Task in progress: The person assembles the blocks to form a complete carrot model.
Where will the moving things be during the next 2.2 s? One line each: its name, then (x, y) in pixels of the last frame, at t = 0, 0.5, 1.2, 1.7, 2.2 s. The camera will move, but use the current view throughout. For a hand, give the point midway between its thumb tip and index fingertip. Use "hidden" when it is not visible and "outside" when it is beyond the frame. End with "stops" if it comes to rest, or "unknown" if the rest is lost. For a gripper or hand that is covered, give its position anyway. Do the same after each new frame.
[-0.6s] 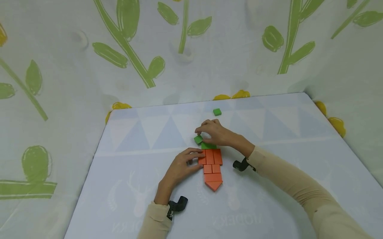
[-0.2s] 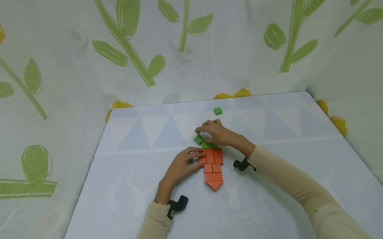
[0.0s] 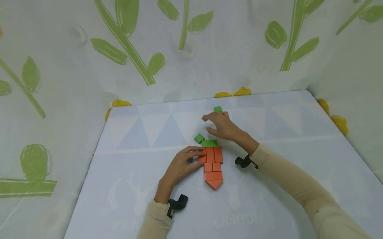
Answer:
small green square block: (218, 110) (218, 110) (224, 124) (221, 135) (221, 138)
right hand: (204, 125) (218, 109) (224, 124) (222, 135) (220, 138)

